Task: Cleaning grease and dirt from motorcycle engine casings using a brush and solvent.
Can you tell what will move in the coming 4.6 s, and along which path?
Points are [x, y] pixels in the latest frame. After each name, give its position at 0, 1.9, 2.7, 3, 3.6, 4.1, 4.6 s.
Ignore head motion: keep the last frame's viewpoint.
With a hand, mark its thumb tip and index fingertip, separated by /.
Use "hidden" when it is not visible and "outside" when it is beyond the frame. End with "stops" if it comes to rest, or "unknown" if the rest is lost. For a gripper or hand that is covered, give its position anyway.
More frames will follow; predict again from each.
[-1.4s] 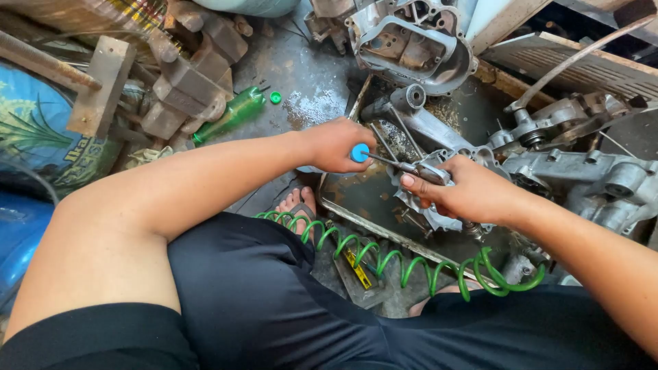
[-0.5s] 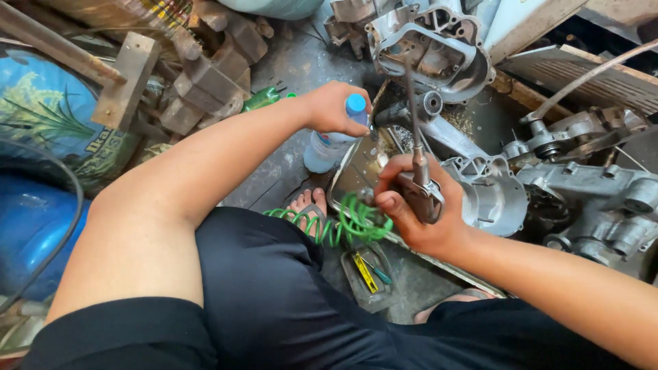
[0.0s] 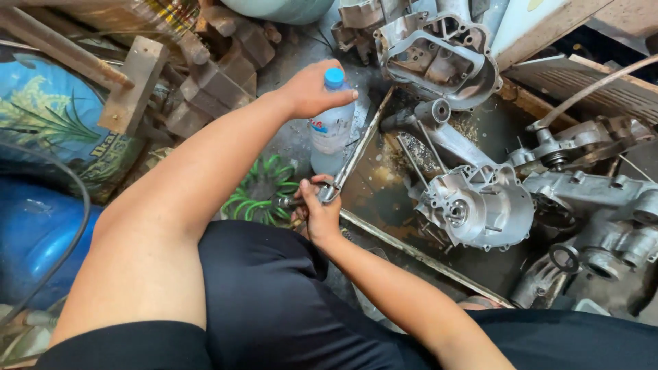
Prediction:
clear plastic bottle with blue cap: [331, 125] [634, 123] [634, 160] [625, 180] outside [652, 176] outside
metal air blow gun with green coiled hose: [329, 191] hidden [343, 209] stops
right hand: [304, 183]/[313, 183] outside outside outside outside [638, 224]/[611, 184] outside

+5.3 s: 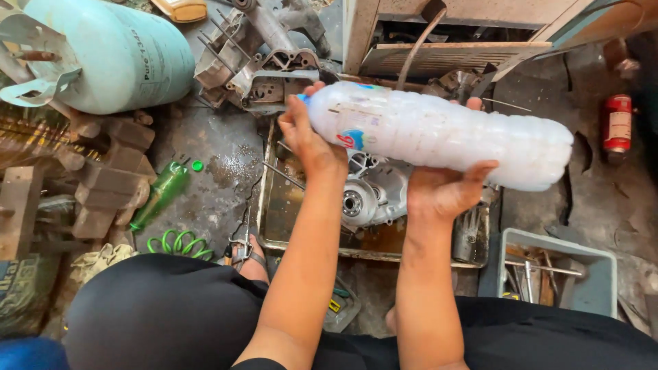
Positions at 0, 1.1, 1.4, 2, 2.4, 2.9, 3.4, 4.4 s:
clear plastic bottle with blue cap: [437, 134] [534, 157] [525, 164] [470, 154] [525, 172] [532, 169] [523, 159] [522, 169]
left hand: [292, 101]/[298, 109] [359, 131]/[363, 137] [367, 131]/[377, 138] [431, 156]/[425, 95] [332, 99]/[348, 95] [344, 112]/[356, 111] [377, 153]/[383, 151] [383, 143]/[395, 148]
right hand: [496, 164]/[496, 116] [526, 140]/[570, 138] [546, 148]/[557, 151] [535, 163]/[501, 137] [577, 165]/[565, 150] [544, 150]/[570, 163] [517, 140]/[556, 148] [565, 158]/[559, 141]

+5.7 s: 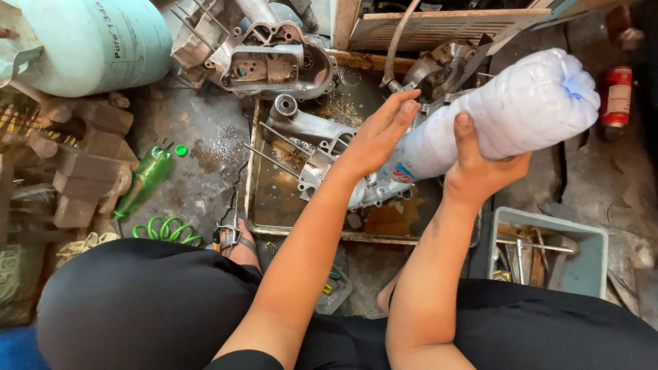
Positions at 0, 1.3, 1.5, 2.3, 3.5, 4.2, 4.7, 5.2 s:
clear plastic bottle with blue cap: [491, 118] [452, 108] [479, 117] [492, 137] [449, 108] [476, 125] [480, 107] [458, 109]
left hand: [412, 105]/[421, 96] [391, 106]/[391, 137] [388, 101]/[407, 110] [332, 66]/[360, 53] [368, 103]/[387, 138] [342, 75]/[374, 62] [426, 193]/[420, 135] [409, 185]/[400, 145]
right hand: [461, 113]/[518, 106] [399, 106]/[465, 92] [455, 104]/[490, 100] [551, 143]/[532, 109] [401, 112]/[458, 95] [532, 145]/[508, 113] [429, 125]/[489, 102] [407, 127]/[463, 102]

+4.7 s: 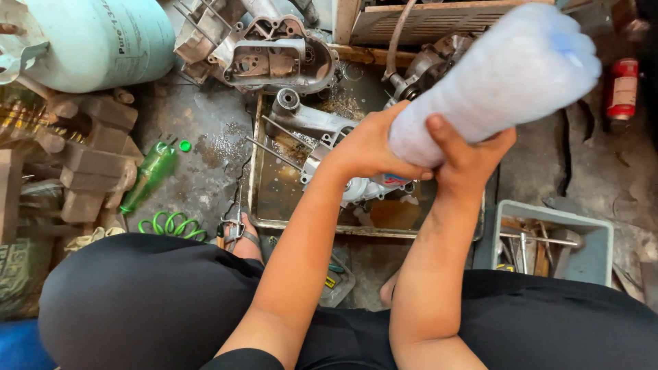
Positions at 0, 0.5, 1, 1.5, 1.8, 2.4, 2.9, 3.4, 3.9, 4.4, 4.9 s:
clear plastic bottle with blue cap: [483, 95] [461, 97] [505, 116] [478, 124] [486, 125] [445, 99] [450, 91] [478, 123] [482, 126] [495, 132] [528, 149]
left hand: [429, 181]/[423, 123] [412, 174]/[403, 134] [422, 140]/[410, 74] [395, 78]/[399, 61] [397, 80]/[403, 57] [379, 87]/[396, 102] [380, 82]/[392, 108] [317, 34]/[345, 14] [315, 40]/[350, 25] [349, 53]/[374, 62] [353, 78]/[366, 102]
right hand: [432, 114]/[493, 90] [410, 116]/[467, 90] [511, 97]/[510, 93] [540, 134]/[515, 102] [542, 132]/[516, 100] [422, 106]/[462, 98] [438, 101]/[472, 92] [542, 138]/[519, 107] [542, 139]/[515, 107] [555, 145]/[525, 112] [582, 152]/[572, 129]

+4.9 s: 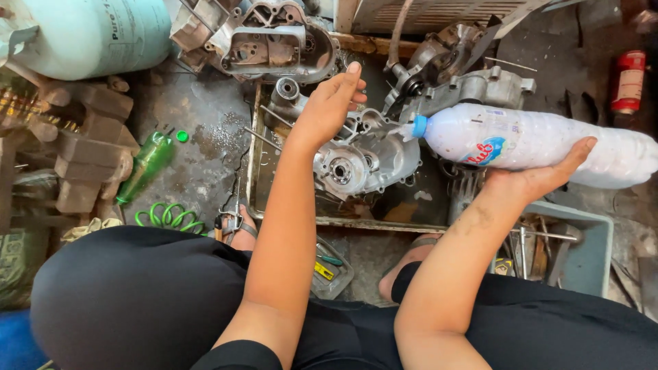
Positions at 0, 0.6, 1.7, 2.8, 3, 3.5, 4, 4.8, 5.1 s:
clear plastic bottle with blue cap: [533, 142] [549, 155] [516, 122] [512, 126] [511, 128] [506, 133] [511, 135] [502, 132] [491, 130]
left hand: [355, 66]/[367, 92] [393, 90]/[399, 110] [444, 79]/[447, 53] [381, 44]/[401, 59] [373, 47]/[409, 63] [356, 64]/[379, 83] [357, 66]/[381, 87] outside/[392, 10] [385, 117]/[361, 114]
right hand: [589, 145]/[579, 121] [608, 146]/[596, 134] [547, 113]/[527, 89] [565, 143]/[536, 110] [567, 144]/[539, 110] [564, 143]/[540, 113] [568, 145]/[551, 118] [554, 130]/[546, 106] [536, 125]/[525, 102]

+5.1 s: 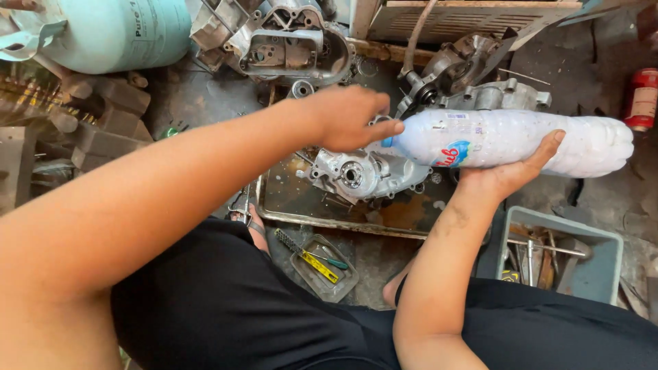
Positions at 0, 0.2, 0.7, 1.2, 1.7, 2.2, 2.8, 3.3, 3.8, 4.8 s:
clear plastic bottle with blue cap: [509, 142] [508, 141] [524, 132] [517, 127] [512, 143] [503, 142] [500, 141] [505, 139] [500, 140] [521, 148]
left hand: [405, 124]/[379, 120] [377, 141]/[369, 122] [348, 151]/[350, 137] [352, 152]/[353, 135] [334, 115]/[350, 110] [358, 150]/[371, 138] [373, 165]/[376, 142] [376, 165]/[379, 142] [378, 166]/[381, 142] [323, 161]/[324, 140]
right hand: [557, 138]/[544, 115] [558, 139]/[547, 119] [519, 119]/[565, 115] [506, 118]/[556, 105] [568, 140]/[565, 114] [557, 146]/[528, 118] [554, 147]/[532, 121] [555, 148]/[531, 114] [554, 147]/[529, 115] [572, 138]/[576, 132]

